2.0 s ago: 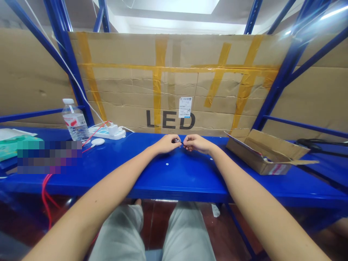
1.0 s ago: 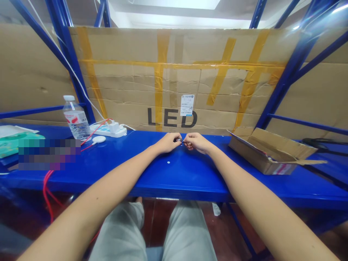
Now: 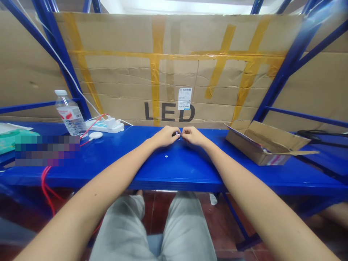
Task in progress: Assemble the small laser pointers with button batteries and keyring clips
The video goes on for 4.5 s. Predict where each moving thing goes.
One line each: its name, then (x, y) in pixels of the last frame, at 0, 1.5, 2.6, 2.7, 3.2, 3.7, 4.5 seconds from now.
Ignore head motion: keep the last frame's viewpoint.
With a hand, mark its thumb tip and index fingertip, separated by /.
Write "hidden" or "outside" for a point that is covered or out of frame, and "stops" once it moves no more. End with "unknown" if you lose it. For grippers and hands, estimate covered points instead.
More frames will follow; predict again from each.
left hand: (178, 135)/(181, 135) (174, 116)/(179, 118) (156, 109)/(174, 116) stops

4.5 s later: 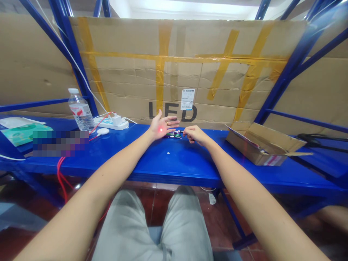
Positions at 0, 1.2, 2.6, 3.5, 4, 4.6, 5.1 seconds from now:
left hand: (161, 109)/(177, 117) (179, 141)/(177, 137) (168, 128)/(170, 129) (168, 126)/(172, 130) (166, 124)/(167, 128) (160, 124)/(159, 126) (169, 136)/(170, 137)
right hand: (183, 133)/(185, 135) (183, 141)/(179, 135) (180, 130)/(179, 131) (182, 131)/(175, 130) (183, 131)/(177, 129) (187, 132)/(182, 129) (179, 138)/(177, 139)

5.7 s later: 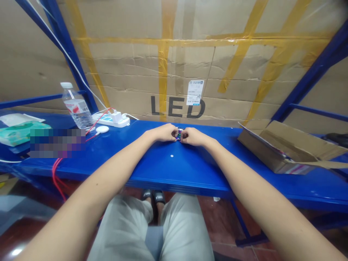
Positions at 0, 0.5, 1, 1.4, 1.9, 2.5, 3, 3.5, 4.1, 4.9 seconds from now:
purple laser pointer barrel: (178, 135) (179, 133) (179, 132) (178, 133) (178, 133) (173, 133) (172, 134) (171, 134) (165, 134) (165, 137)
left hand: (175, 140)/(174, 138) (177, 137)/(178, 135) (180, 133)/(179, 132) (179, 135)/(176, 137) (179, 135)/(175, 137) (173, 140)/(175, 140) (173, 140)/(175, 140) (171, 140)/(172, 139) (164, 140)/(165, 138) (163, 143)/(168, 140)
right hand: (184, 141)/(182, 143) (180, 140)/(181, 139) (179, 136)/(183, 135) (179, 138)/(182, 139) (181, 138)/(181, 139) (184, 139)/(185, 141) stops

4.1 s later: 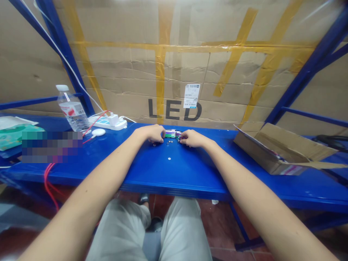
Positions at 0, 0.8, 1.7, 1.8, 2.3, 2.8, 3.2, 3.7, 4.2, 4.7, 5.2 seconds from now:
purple laser pointer barrel: (163, 136) (162, 139) (152, 143) (152, 143) (151, 143) (151, 143) (151, 143) (151, 143) (155, 146) (161, 146) (161, 146)
left hand: (161, 142)/(163, 140) (160, 146)/(165, 143) (156, 145)/(158, 145) (158, 145)/(160, 146) (163, 144)/(164, 145) (172, 143)/(173, 145) (169, 137)/(175, 142) (160, 131)/(162, 133) (161, 145)/(159, 144) (176, 136)/(175, 132) (175, 130)/(177, 130)
right hand: (180, 142)/(183, 143) (180, 142)/(182, 144) (180, 142)/(181, 143) (180, 142)/(182, 143) (180, 142)/(182, 144) (183, 137)/(183, 139) (184, 136)/(183, 138) (183, 136)/(183, 138) (183, 136)/(183, 139) (176, 135)/(182, 138) (178, 135)/(175, 136)

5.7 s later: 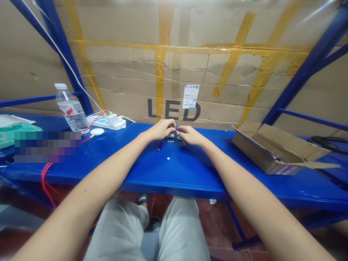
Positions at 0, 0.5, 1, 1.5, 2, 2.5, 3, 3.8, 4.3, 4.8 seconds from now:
purple pointer section with keyring clip: (178, 130) (178, 130) (179, 129) (180, 128) (186, 136) (185, 144) stops
left hand: (174, 129)/(175, 130) (175, 130)/(176, 131) (177, 130)/(177, 131) (177, 130)/(179, 130) (161, 128)/(163, 128) (157, 137)/(159, 137) (160, 140)/(160, 140) (161, 144)/(163, 138) (161, 141)/(162, 141) (161, 140)/(161, 141)
right hand: (177, 133)/(176, 136) (177, 132)/(175, 135) (178, 130)/(176, 131) (178, 130)/(176, 129) (184, 139)/(184, 140) (187, 145)/(184, 144) (187, 147)/(188, 147) stops

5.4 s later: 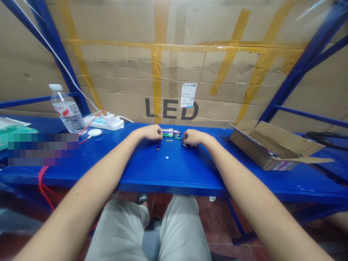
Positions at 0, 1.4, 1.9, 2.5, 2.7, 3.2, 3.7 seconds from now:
green laser pointer: (168, 136) (173, 136) (175, 127) (173, 128) (173, 129) (171, 133) (171, 134)
left hand: (160, 139)/(160, 141) (166, 138)/(168, 137) (173, 128)/(176, 127) (174, 127)/(174, 131) (174, 129)/(175, 131) (170, 136)/(170, 139) (166, 137)/(169, 139)
right hand: (185, 146)/(184, 144) (183, 135)/(181, 136) (176, 131)/(178, 132) (176, 131)/(181, 133) (176, 131)/(181, 133) (179, 132)/(182, 134) (180, 133)/(182, 136)

